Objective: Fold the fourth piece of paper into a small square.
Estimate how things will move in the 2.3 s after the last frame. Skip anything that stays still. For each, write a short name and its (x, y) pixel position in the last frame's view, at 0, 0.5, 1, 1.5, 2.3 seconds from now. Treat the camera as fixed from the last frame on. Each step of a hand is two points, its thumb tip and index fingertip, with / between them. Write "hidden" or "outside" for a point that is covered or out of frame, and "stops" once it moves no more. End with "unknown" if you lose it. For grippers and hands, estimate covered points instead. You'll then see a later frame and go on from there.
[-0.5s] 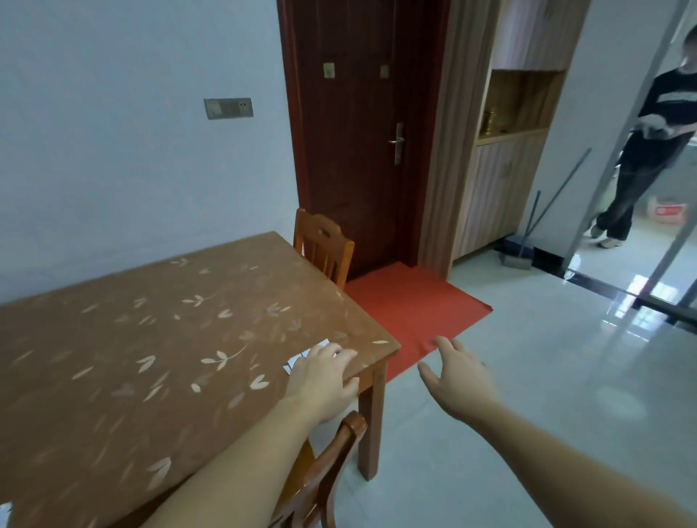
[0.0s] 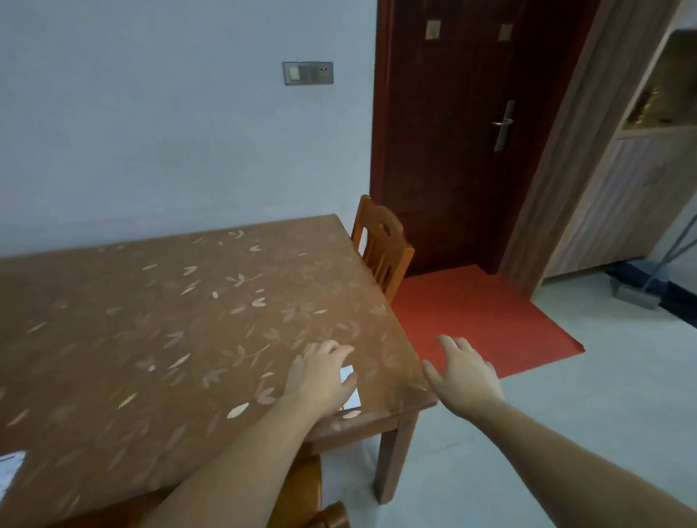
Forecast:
folded white grid-patterned paper: (346, 388) (346, 388) (331, 391) (292, 385) (103, 444)
left hand: (355, 367)/(354, 343) (321, 361)/(304, 348) (310, 402)/(301, 405) (269, 400)/(275, 395) (59, 463)/(61, 442)
right hand: (424, 355)/(436, 333) (373, 333)/(372, 318) (358, 389)/(360, 395) (317, 389)/(317, 391) (133, 440)/(133, 439)

